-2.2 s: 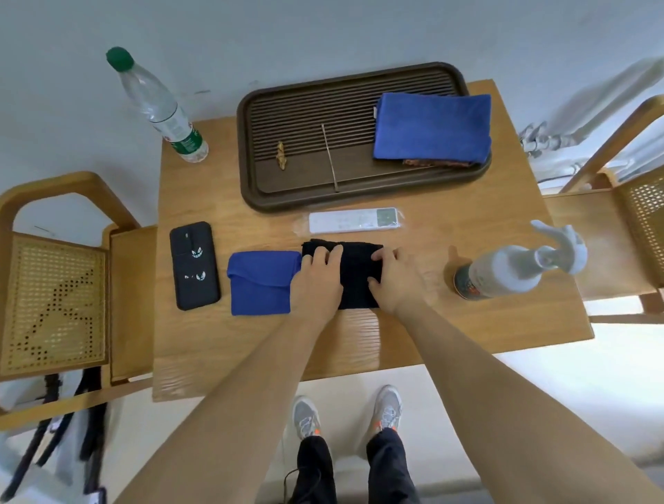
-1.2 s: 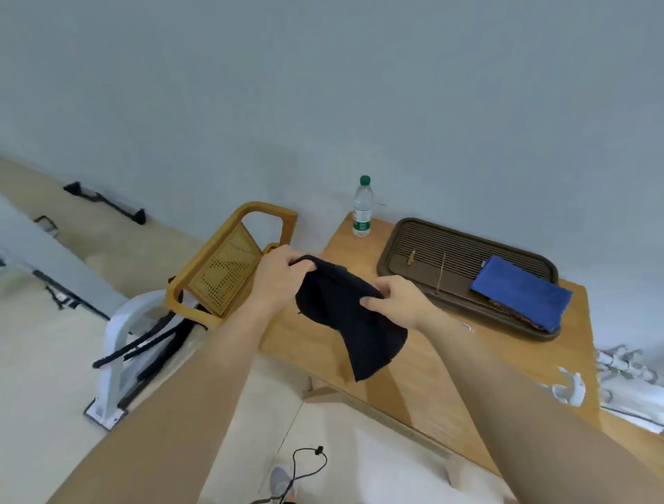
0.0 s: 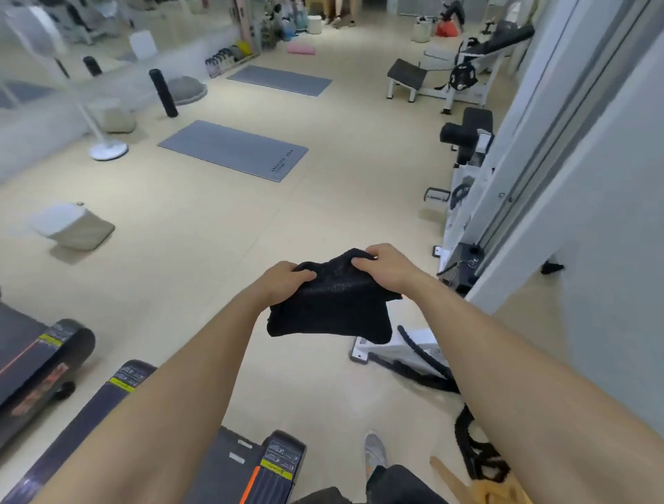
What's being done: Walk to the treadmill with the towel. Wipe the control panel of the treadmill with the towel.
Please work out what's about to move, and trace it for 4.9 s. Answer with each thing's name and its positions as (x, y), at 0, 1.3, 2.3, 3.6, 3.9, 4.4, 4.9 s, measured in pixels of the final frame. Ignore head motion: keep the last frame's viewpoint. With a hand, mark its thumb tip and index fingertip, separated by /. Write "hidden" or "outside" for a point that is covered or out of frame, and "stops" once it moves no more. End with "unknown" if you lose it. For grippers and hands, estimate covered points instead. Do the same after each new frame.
black towel: (334, 299) outside hidden hidden hidden hidden hidden
left hand: (313, 273)/(311, 287) outside unknown
right hand: (354, 259)/(362, 272) outside unknown

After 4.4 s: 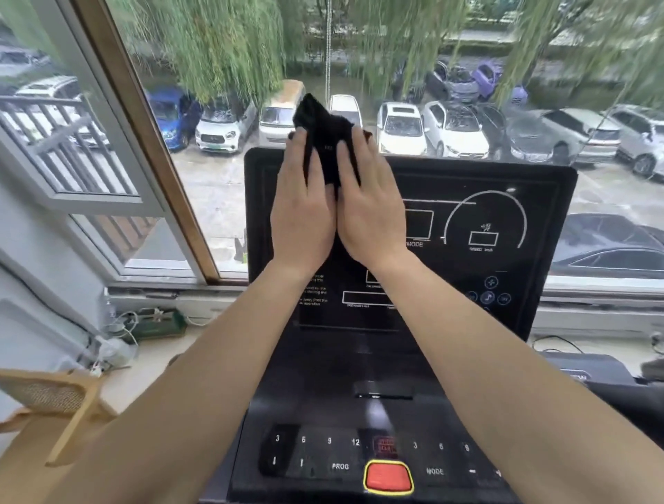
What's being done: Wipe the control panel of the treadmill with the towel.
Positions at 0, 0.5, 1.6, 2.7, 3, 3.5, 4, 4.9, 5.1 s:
black towel: (332, 171) (315, 198) (341, 287) (405, 305) (434, 195) (429, 267) (463, 309) (514, 197) (487, 307)
left hand: (319, 181)/(308, 146) (316, 220)/(296, 176) (335, 304)/(325, 261) (395, 329)/(394, 291) (423, 220)/(413, 173) (416, 286)/(420, 243) (446, 332)/(459, 291) (500, 226)/(496, 177) (466, 329)/(479, 287)
right hand: (345, 183)/(351, 145) (327, 222)/(333, 175) (349, 306)/(353, 261) (402, 334)/(416, 295) (432, 228)/(458, 180) (433, 289)/(447, 250) (457, 335)/(473, 308) (508, 224)/(541, 186) (479, 329)/(502, 300)

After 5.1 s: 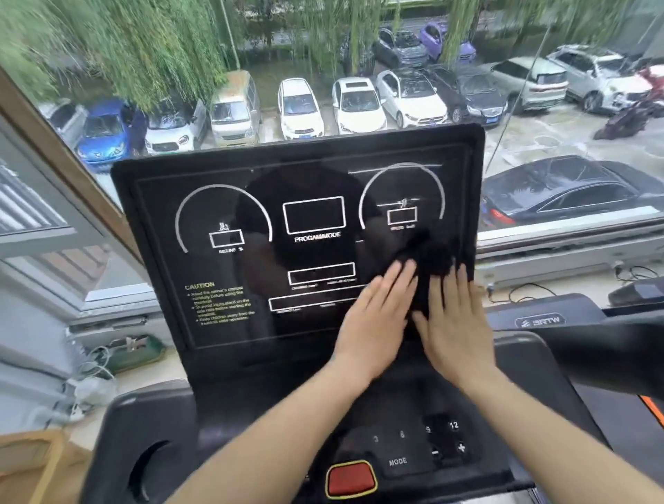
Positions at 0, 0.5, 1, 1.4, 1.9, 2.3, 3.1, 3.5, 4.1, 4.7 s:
black towel: (423, 286) (234, 179) (192, 276) (320, 189) (363, 212) (181, 282) (287, 270) (238, 329) (397, 309) (305, 380)
left hand: (405, 312)/(409, 268) (239, 213)/(201, 170) (203, 293)/(171, 260) (318, 217)/(286, 171) (347, 245)/(335, 196) (189, 316)/(159, 276) (279, 300)/(260, 259) (238, 352)/(217, 322) (378, 331)/(380, 291) (283, 371)/(277, 358)
right hand: (419, 310)/(439, 274) (255, 206)/(258, 149) (213, 283)/(191, 236) (332, 213)/(340, 158) (363, 240)/(394, 193) (193, 296)/(184, 246) (293, 287)/(310, 240) (251, 348)/(239, 305) (391, 335)/(412, 294) (336, 365)/(323, 347)

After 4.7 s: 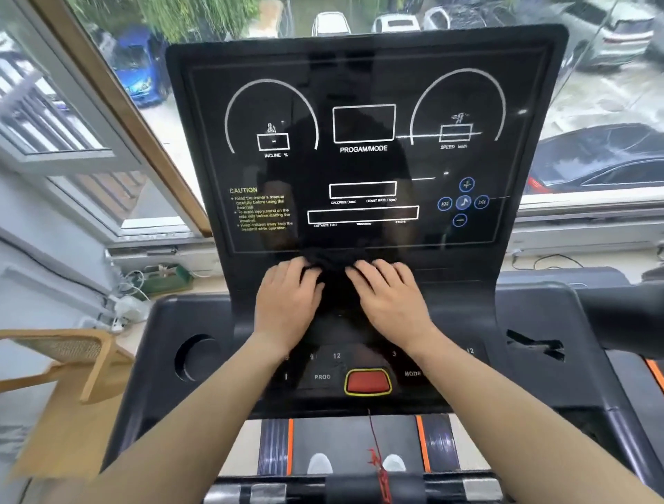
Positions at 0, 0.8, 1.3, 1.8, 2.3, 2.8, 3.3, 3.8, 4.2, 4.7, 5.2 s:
black towel: (336, 293) (317, 291) (326, 290) (494, 289) (367, 316) (246, 339) (341, 348) (291, 377) (282, 391) (322, 327) (344, 354)
left hand: (316, 282)/(312, 271) (294, 282)/(301, 273) (306, 278)/(309, 276) (476, 282)/(484, 273) (350, 305)/(353, 299) (233, 335)/(230, 340) (331, 345)/(317, 345) (273, 366)/(263, 367) (269, 387)/(259, 385) (302, 318)/(301, 312) (327, 352)/(325, 337)
right hand: (366, 283)/(355, 266) (345, 275)/(338, 271) (353, 268)/(346, 267) (515, 285)/(506, 266) (385, 318)/(387, 294) (260, 363)/(257, 337) (348, 353)/(351, 342) (300, 371)/(303, 358) (296, 404)/(297, 392) (343, 321)/(335, 315) (355, 361)/(350, 351)

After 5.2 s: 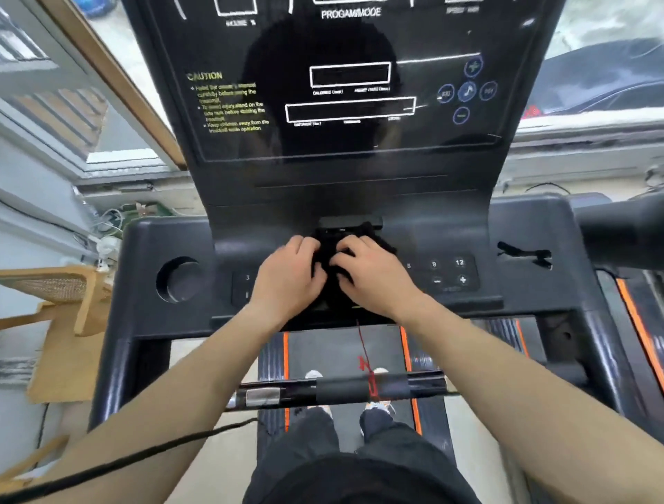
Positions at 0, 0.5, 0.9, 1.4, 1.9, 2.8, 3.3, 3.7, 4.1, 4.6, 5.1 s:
black towel: (332, 270) (440, 286) (458, 238) (411, 224) (323, 223) (438, 241) (474, 264) (400, 283) (263, 291) (415, 339) (298, 451)
left hand: (315, 269)/(312, 254) (435, 281)/(426, 279) (440, 234)/(441, 229) (388, 222)/(396, 214) (311, 211)/(312, 208) (422, 219)/(426, 221) (462, 252)/(464, 245) (392, 270)/(385, 261) (247, 290)/(245, 284) (402, 331)/(401, 327) (267, 436)/(281, 444)
right hand: (344, 276)/(338, 267) (441, 293)/(446, 286) (465, 236)/(468, 230) (422, 216)/(425, 209) (334, 211)/(328, 195) (447, 244)/(446, 237) (485, 269)/(487, 260) (414, 281)/(406, 271) (279, 303)/(272, 285) (417, 329)/(406, 321) (326, 419)/(305, 405)

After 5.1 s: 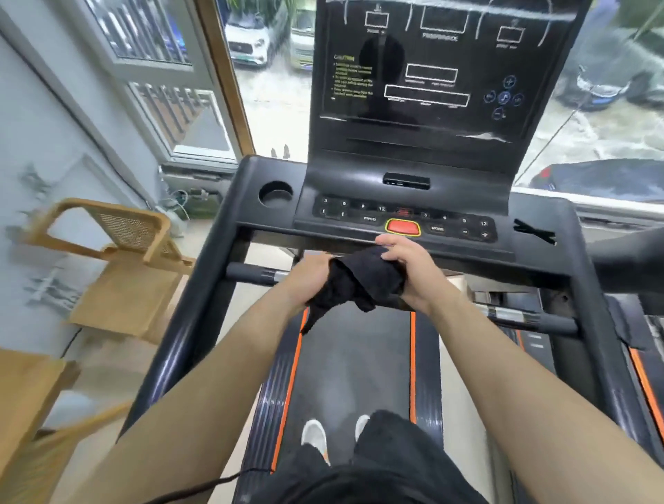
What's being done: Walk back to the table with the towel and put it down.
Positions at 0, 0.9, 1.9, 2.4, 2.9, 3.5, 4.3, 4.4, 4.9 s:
black towel: (358, 281) outside hidden hidden hidden hidden outside outside outside
left hand: (338, 269)/(347, 274) outside unknown
right hand: (383, 260)/(372, 243) outside unknown

